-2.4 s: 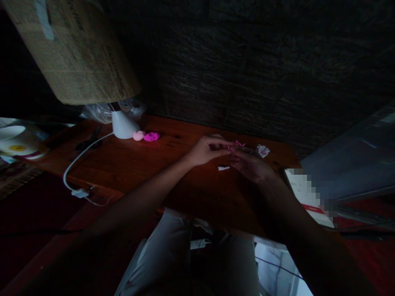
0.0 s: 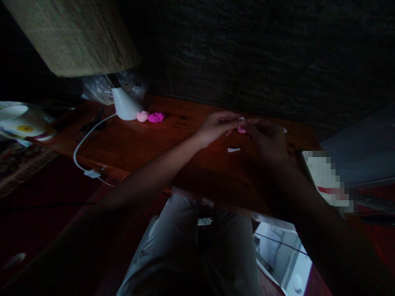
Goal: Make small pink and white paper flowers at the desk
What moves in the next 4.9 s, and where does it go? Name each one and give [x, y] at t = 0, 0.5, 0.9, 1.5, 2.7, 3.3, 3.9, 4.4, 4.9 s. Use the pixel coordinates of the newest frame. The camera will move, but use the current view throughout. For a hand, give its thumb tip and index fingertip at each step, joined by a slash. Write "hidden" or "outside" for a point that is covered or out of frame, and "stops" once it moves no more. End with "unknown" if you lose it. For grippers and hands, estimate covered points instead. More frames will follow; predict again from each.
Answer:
left hand: [245, 121]/[244, 121] [243, 117]/[240, 123] [243, 119]/[239, 125] [244, 118]/[242, 126] [245, 130]/[241, 128] [243, 130]/[242, 128] [247, 134]/[243, 135] [246, 132]/[243, 132] [241, 131]/[243, 131]

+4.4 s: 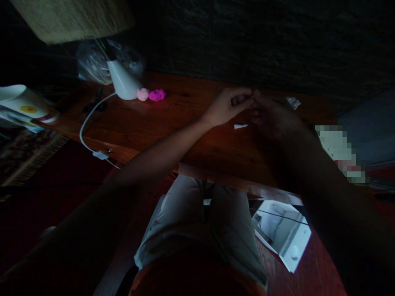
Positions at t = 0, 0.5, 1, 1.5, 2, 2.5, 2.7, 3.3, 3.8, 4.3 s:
left hand: [255, 103]/[252, 104] [250, 102]/[251, 103] [251, 107]/[256, 101] [252, 103]/[254, 96] [252, 97]/[253, 98] [255, 98]/[255, 102] [254, 101]/[255, 101] [252, 103]/[252, 100] [252, 102]/[247, 108] [252, 98]/[256, 94]
right hand: [250, 93]/[253, 100] [247, 97]/[252, 103] [249, 100]/[252, 107] [248, 95]/[250, 103] [252, 94]/[251, 99] [254, 94]/[254, 98] [249, 96]/[253, 100] [256, 91]/[251, 100] [252, 94]/[250, 101] [258, 90]/[253, 97]

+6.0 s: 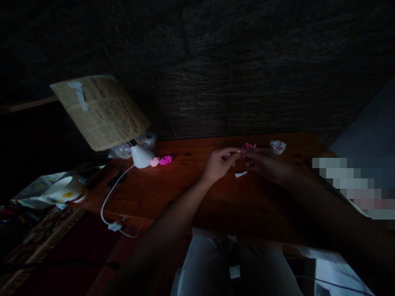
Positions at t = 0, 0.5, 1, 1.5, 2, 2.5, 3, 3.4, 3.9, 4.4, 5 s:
left hand: [241, 154]/[242, 152] [241, 156]/[243, 150] [241, 157]/[244, 147] [242, 157]/[245, 147] [244, 158]/[244, 151] [243, 163]/[244, 155] [243, 159]/[243, 153] [243, 157]/[244, 150] [239, 154]/[241, 155] [239, 151]/[239, 156] [241, 150]/[240, 156]
right hand: [240, 152]/[239, 154] [242, 153]/[242, 153] [241, 154]/[241, 156] [243, 152]/[241, 154] [242, 155]/[242, 155] [240, 161]/[236, 160] [240, 156]/[238, 150] [242, 154]/[240, 149] stops

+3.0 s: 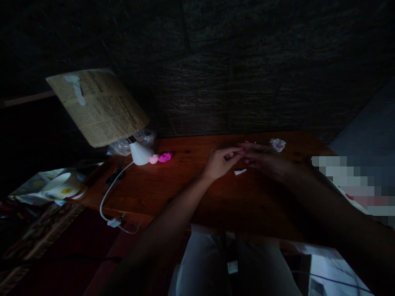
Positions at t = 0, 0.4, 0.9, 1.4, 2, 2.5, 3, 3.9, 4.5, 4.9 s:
left hand: [242, 156]/[243, 150] [243, 155]/[244, 148] [239, 151]/[241, 152] [239, 148]/[239, 154] [241, 148]/[240, 154] [242, 147]/[237, 155] [241, 145]/[239, 156] [239, 148]/[239, 149] [241, 146]/[241, 152] [240, 147]/[238, 153]

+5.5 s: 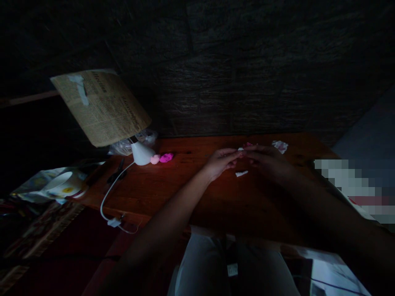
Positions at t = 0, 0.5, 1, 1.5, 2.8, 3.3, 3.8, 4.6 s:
small folded white paper petal: [241, 173] [241, 173] [241, 173] hidden [242, 158] [244, 156] [242, 154] [242, 150]
left hand: [243, 152]/[243, 154] [243, 151]/[241, 157] [244, 153]/[241, 160] [250, 174]/[242, 166] [246, 162]/[241, 159] [246, 161]/[247, 157] [246, 158]/[242, 152] [245, 156]/[240, 151]
right hand: [243, 153]/[242, 152] [243, 153]/[240, 153] [243, 152]/[240, 153] [244, 150]/[244, 149] [248, 147]/[250, 141] [246, 149]/[246, 146] [250, 146]/[250, 141] [244, 150]/[245, 148]

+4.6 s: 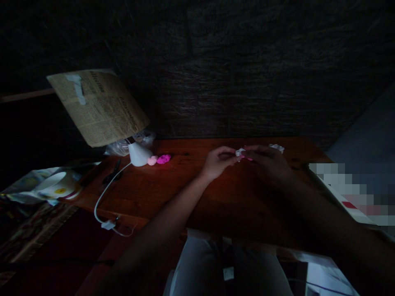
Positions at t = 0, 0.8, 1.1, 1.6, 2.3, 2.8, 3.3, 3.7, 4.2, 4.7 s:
left hand: [242, 159]/[237, 154] [241, 158]/[238, 153] [239, 154]/[236, 150] stops

